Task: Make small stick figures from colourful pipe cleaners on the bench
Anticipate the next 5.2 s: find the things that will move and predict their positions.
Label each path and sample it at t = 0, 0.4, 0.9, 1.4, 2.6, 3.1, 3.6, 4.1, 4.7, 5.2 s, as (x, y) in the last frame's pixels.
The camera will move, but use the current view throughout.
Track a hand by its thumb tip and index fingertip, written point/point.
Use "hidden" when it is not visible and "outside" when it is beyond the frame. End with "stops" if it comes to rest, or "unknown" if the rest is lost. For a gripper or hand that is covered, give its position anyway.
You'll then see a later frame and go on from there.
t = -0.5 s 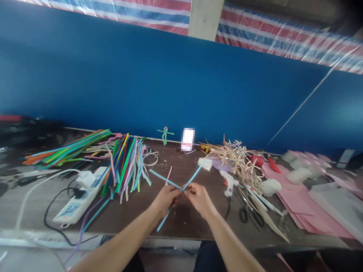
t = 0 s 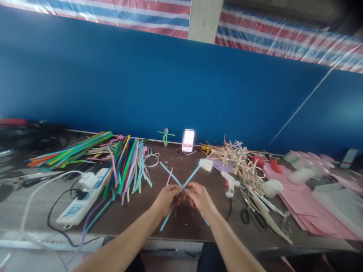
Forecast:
right hand: (185, 189)/(183, 188) (182, 187)/(183, 191) (182, 189)/(182, 192) (183, 188)/(184, 191) (184, 189)/(186, 190) (183, 186)/(184, 189) (182, 192)/(182, 187) (181, 187)/(187, 188) (184, 184)/(184, 177) (185, 185)/(185, 189)

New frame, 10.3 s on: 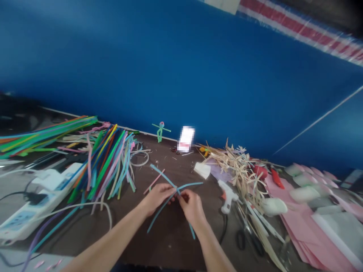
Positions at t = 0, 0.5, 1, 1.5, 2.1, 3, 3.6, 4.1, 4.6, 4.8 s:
crossed light blue pipe cleaners: (178, 190) (178, 193) (178, 193) (182, 196) (186, 195) (175, 192) (171, 194) (172, 207) (181, 204) (180, 203)
left hand: (176, 189)/(178, 194) (178, 194)/(178, 196) (178, 195)/(177, 200) (173, 203)/(176, 200) (123, 136)/(129, 148) (175, 194)/(176, 199) (173, 195)/(171, 201) (173, 212)/(173, 217) (181, 213)/(181, 213) (180, 211)/(179, 212)
right hand: (180, 196)/(178, 198) (179, 197)/(177, 196) (179, 197)/(178, 198) (182, 197)/(184, 203) (184, 195)/(186, 200) (176, 196)/(175, 200) (176, 200)/(173, 199) (178, 216)/(168, 208) (187, 213)/(178, 205) (186, 212)/(177, 208)

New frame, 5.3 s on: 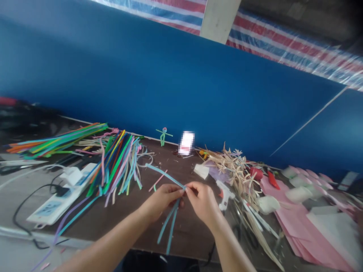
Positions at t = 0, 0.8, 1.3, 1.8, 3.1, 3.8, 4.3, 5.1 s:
crossed light blue pipe cleaners: (184, 189) (188, 187) (181, 193) (178, 194) (177, 196) (178, 201) (176, 201) (175, 204)
left hand: (186, 190)/(187, 197) (180, 203)/(184, 207) (180, 197)/(182, 199) (180, 196)/(179, 199) (178, 197)/(179, 192) (178, 203)/(178, 198) (178, 204)/(179, 201) (177, 210)/(182, 200)
right hand: (188, 188)/(184, 189) (189, 187)/(189, 191) (183, 194)/(183, 198) (183, 194)/(180, 194) (183, 200)/(177, 197) (179, 203)/(176, 208) (179, 204)/(174, 203) (178, 206)/(171, 206)

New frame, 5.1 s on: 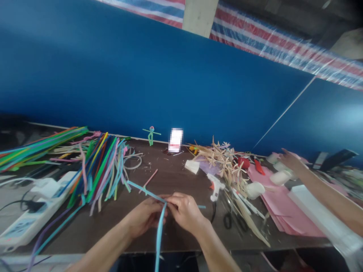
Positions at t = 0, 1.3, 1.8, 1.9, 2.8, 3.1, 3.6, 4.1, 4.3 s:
crossed light blue pipe cleaners: (166, 202) (166, 198) (168, 201) (168, 200) (169, 199) (168, 200) (158, 194) stops
white pen: hidden hidden hidden hidden hidden hidden hidden (240, 194) (235, 182)
left hand: (167, 208)/(172, 198) (169, 203)/(171, 203) (167, 200)/(165, 209) (168, 199)/(167, 208) (170, 202)/(169, 204) (171, 200)/(166, 205) (160, 193)/(156, 197) stops
right hand: (168, 204)/(161, 205) (170, 200)/(164, 196) (170, 201)/(170, 205) (170, 202)/(171, 206) (173, 197)/(171, 199) (172, 197)/(170, 201) (234, 195)/(233, 193) (241, 196)/(240, 196) (232, 185)/(230, 183)

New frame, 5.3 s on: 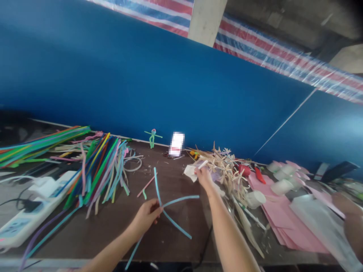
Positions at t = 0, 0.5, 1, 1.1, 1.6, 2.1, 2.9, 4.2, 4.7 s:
crossed light blue pipe cleaners: (162, 207) (170, 210) (175, 216) stops
small white paper piece: (191, 172) (191, 176) (179, 191) stops
white pen: (201, 166) (201, 171) (191, 185) (191, 185) (190, 187) (190, 187) (191, 189) (253, 221) (257, 216)
left hand: (164, 207)/(161, 210) (171, 210)/(172, 212) (173, 216)/(181, 211) (173, 216)/(180, 213) (174, 217)/(180, 216) (174, 217)/(180, 216) (174, 217)/(180, 217) (173, 214)/(177, 215) (173, 214)/(178, 214)
right hand: (196, 168)/(195, 172) (197, 173)/(195, 176) (186, 188)/(183, 188) (187, 187)/(184, 188) (187, 190)/(184, 191) (186, 190)/(184, 191) (187, 191)/(185, 190) (257, 227)/(252, 223) (259, 219)/(257, 215)

